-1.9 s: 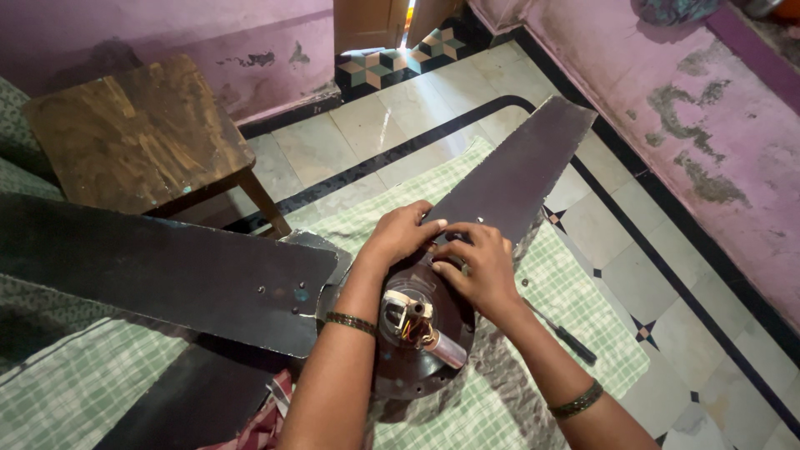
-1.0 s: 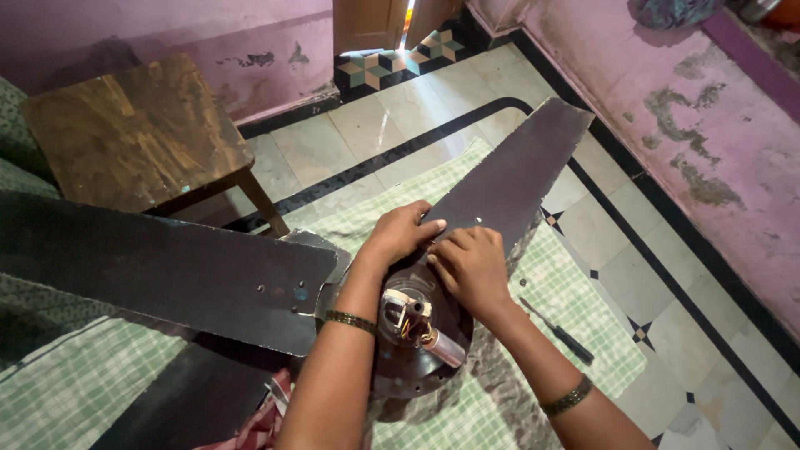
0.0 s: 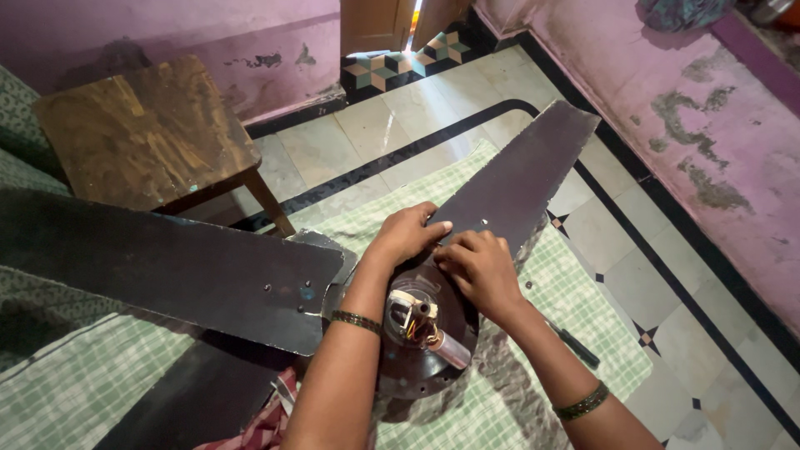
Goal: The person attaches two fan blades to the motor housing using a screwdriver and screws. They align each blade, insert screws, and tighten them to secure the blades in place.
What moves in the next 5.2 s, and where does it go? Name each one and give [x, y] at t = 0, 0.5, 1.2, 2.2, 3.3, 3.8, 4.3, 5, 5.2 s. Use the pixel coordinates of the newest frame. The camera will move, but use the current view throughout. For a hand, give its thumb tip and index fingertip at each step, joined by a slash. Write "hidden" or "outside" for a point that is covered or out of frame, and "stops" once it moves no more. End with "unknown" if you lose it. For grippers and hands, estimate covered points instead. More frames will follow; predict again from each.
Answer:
small metal screw: hidden hidden hidden [527, 301] [436, 261] [433, 261] hidden hidden hidden
right hand: [444, 268]/[438, 256] [443, 267]/[440, 255] [459, 267]/[442, 254] [530, 318]/[534, 313] [444, 269]/[442, 256] [443, 271]/[437, 258] [444, 267]/[439, 255] [438, 261]/[446, 255] [437, 266]/[445, 257]

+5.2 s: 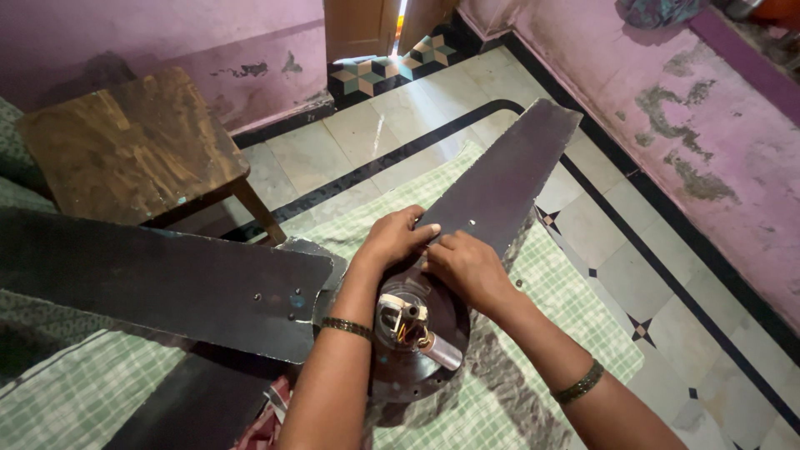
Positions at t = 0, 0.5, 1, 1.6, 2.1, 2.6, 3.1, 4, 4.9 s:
right hand: [428, 269]/[436, 259] [435, 270]/[426, 257] [428, 266]/[434, 259] [437, 255]/[440, 247] [436, 267]/[428, 259] [429, 263]/[434, 256] [429, 268]/[432, 257] stops

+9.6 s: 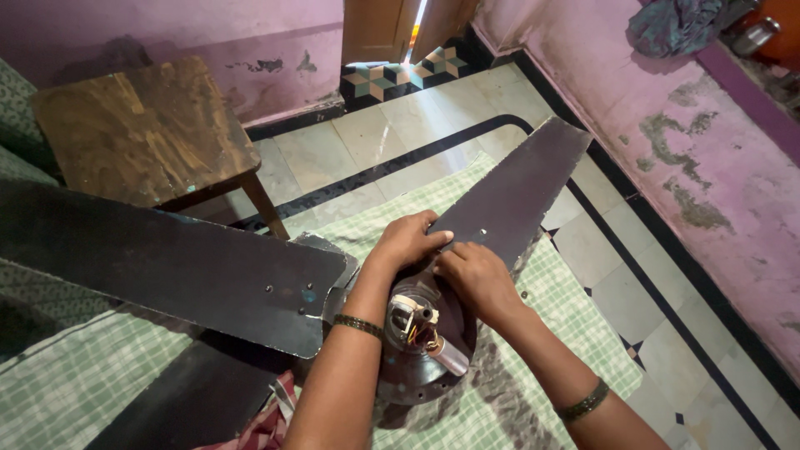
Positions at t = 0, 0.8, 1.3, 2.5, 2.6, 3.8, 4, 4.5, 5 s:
dark fan blade: [514, 191] [514, 191] [514, 190] [515, 191] [515, 190] [516, 211] stops
black-handled screwdriver: hidden hidden hidden hidden hidden [588, 320] [563, 279] [494, 257] [488, 260]
right hand: [437, 272]/[444, 266] [446, 271]/[445, 262] [442, 272]/[445, 263] [443, 270]/[447, 263] [443, 269]/[447, 262] [594, 329]/[594, 312] [582, 293]/[579, 271] [519, 262]/[499, 248] [518, 265]/[494, 254]

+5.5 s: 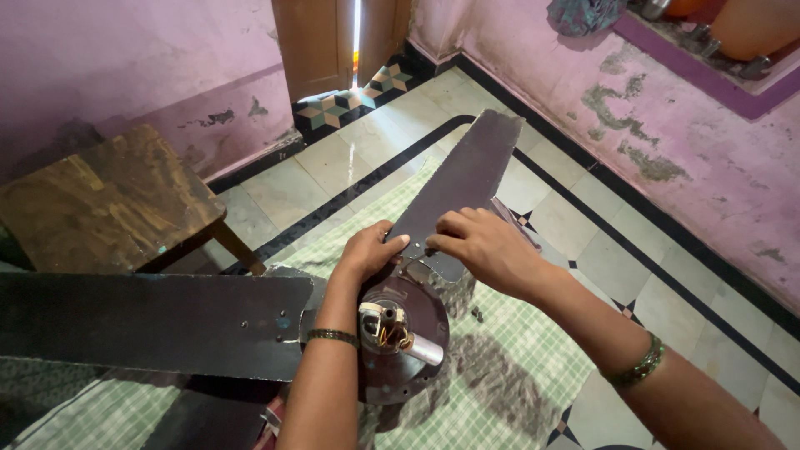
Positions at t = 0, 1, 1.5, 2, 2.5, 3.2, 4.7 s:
black-handled screwdriver: [430, 250] [414, 247] [414, 248] [455, 221] [446, 272] [423, 265] [463, 275]
right hand: [458, 247]/[431, 245] [431, 244]/[414, 240] [418, 252]/[421, 240] [452, 203]/[454, 208] [395, 271]/[398, 263] [410, 270]/[411, 259] [393, 269]/[401, 267]

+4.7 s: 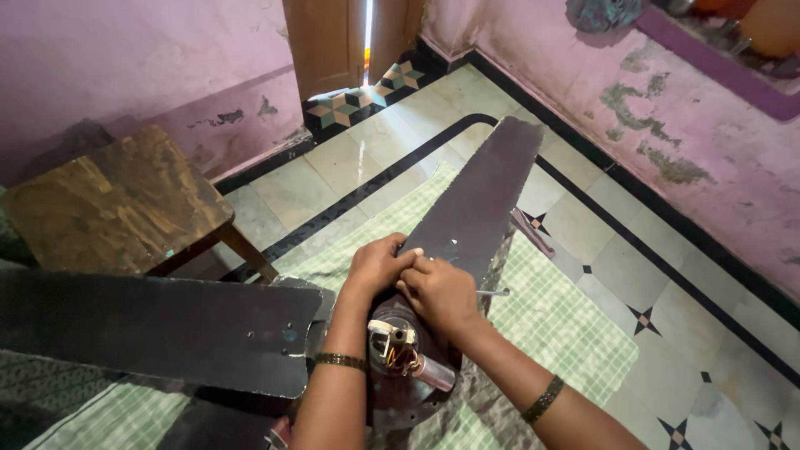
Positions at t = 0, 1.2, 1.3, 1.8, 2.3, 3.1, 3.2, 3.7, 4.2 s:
dark fan blade: [480, 200] [471, 199] [471, 198] [469, 196] [468, 193] [458, 187] [457, 187] [453, 186] [448, 186]
black-handled screwdriver: [472, 291] [448, 293] [436, 273] [451, 269] [436, 283] [459, 266] [472, 257] [491, 247] [484, 243]
left hand: [418, 252]/[408, 242] [414, 252]/[402, 246] [414, 252]/[401, 247] [414, 251]/[401, 248] [411, 249]/[402, 243] [405, 246]/[395, 240] [404, 246]/[394, 240] [398, 237]/[391, 242] [400, 236]/[390, 242]
right hand: [400, 283]/[409, 281] [404, 278]/[410, 272] [414, 271]/[421, 266] [426, 277]/[425, 270] [425, 286]/[416, 273] [436, 260]/[433, 257] [452, 251]/[448, 250] [475, 243]/[472, 241] [468, 236]/[467, 233]

